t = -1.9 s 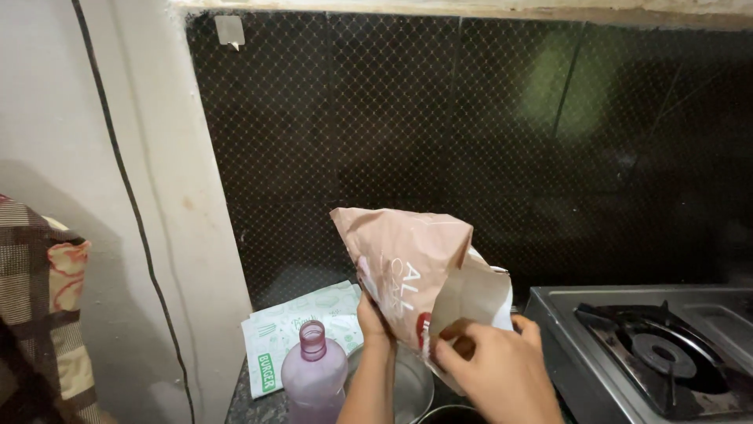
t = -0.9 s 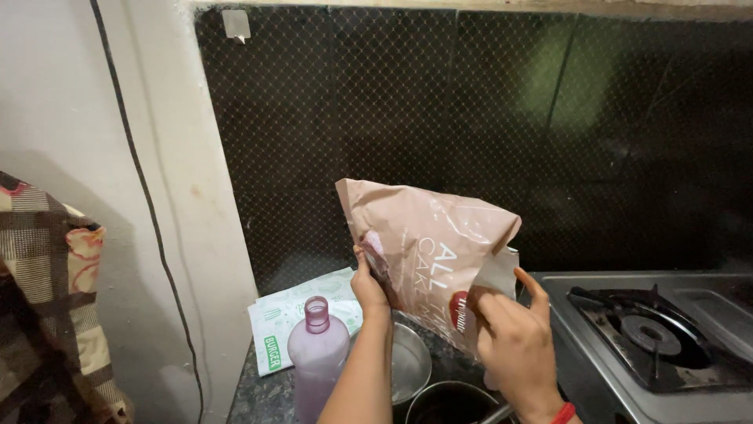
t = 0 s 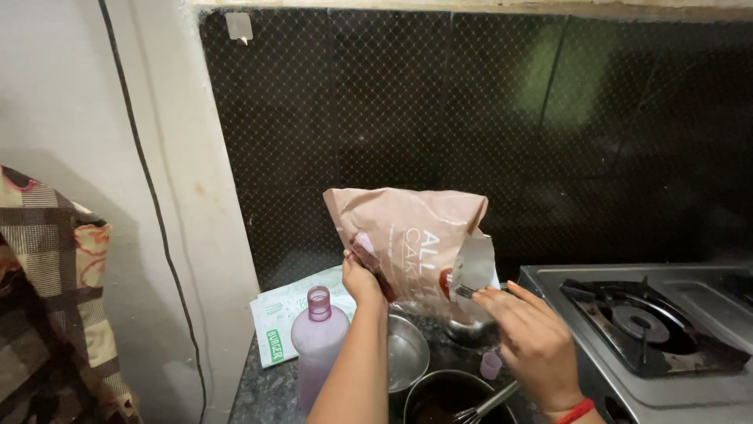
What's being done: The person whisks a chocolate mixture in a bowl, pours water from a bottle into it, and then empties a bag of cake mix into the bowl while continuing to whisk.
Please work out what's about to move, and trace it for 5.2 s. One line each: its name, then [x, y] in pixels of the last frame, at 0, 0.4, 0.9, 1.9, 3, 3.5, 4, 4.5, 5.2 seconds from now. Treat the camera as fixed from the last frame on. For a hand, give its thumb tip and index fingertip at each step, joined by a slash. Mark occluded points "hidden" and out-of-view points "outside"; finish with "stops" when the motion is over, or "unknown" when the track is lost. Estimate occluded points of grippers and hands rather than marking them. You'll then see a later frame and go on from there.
pink cake mix bag: [412, 250] [420, 244] [430, 256] [428, 246] [491, 292] [504, 296] [505, 296] [507, 294] [503, 300]
clear plastic measuring cup: [465, 291] [486, 280] [480, 318] [473, 370] [453, 386] stops
left hand: [348, 252]/[358, 242] [351, 250]/[367, 249] [350, 250]/[363, 251] [341, 212]/[340, 213] [436, 208]/[430, 214] [455, 213]/[444, 214] [473, 213]/[457, 216] [478, 210]/[460, 214] [482, 217]/[462, 220]
right hand: [508, 316]/[480, 289] [496, 286]/[486, 264] [493, 285]/[487, 267] [529, 331]/[517, 330] [529, 326]/[514, 318] [523, 343]/[513, 337] [514, 344]/[501, 339] [517, 344]/[511, 340] [521, 345]/[514, 337]

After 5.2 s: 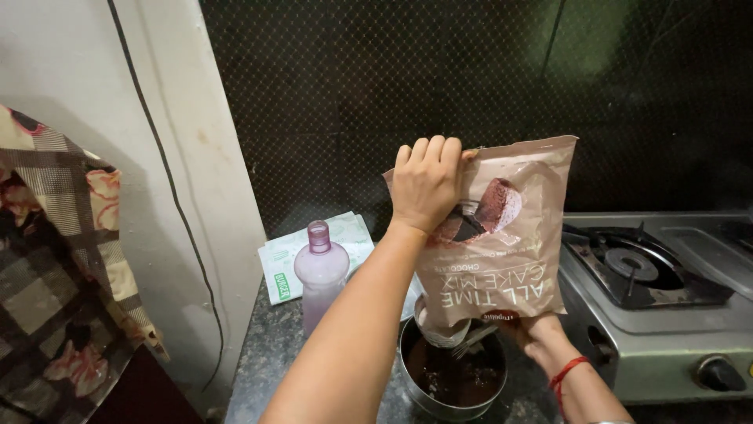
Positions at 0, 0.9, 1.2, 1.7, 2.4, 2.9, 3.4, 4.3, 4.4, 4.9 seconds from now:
pink cake mix bag: [489, 233] [480, 231] [466, 233] [462, 192] [461, 187] [458, 191] [447, 189] [439, 195] [438, 196] [427, 189]
clear plastic measuring cup: [441, 331] [441, 330] [444, 331] [450, 314] [438, 314] [442, 315] [443, 313] [445, 321] [445, 312] [477, 292]
left hand: [472, 152]/[453, 156] [477, 149]/[453, 157] [460, 151]/[436, 161] [424, 111]/[401, 126] [414, 106]/[391, 125] [410, 110]/[389, 127] [403, 111]/[382, 129] [394, 117]/[374, 134] [393, 118]/[373, 135] [371, 119]/[355, 136]
right hand: [513, 291]/[507, 285] [509, 301]/[499, 289] [507, 301]/[498, 294] [499, 280]/[495, 276] [482, 312]/[470, 302] [480, 311]/[470, 303] [476, 312]/[467, 301] [489, 341]/[473, 332] [491, 339]/[473, 327] [530, 272]/[523, 266]

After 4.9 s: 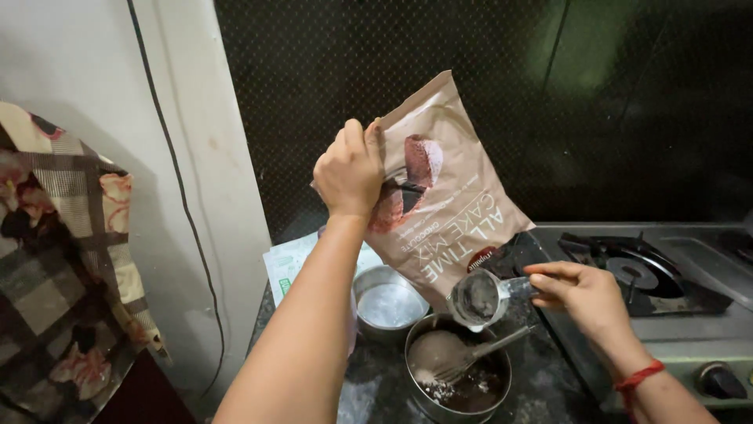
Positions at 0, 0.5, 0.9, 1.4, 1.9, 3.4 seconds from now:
pink cake mix bag: [433, 194] [494, 228] [482, 225] [428, 189] [413, 180] [457, 151]
clear plastic measuring cup: [480, 298] [450, 330] [452, 327] [486, 283] [503, 244] hidden
left hand: [379, 124]/[362, 141] [479, 141]/[454, 151] [466, 147]/[445, 155] [361, 134]/[347, 149] [342, 125]/[329, 141] [385, 141]/[365, 142]
right hand: [533, 279]/[526, 272] [524, 306]/[514, 294] [525, 305]/[516, 299] [556, 278]/[545, 273] [579, 255]/[570, 249] [457, 121]/[446, 111]

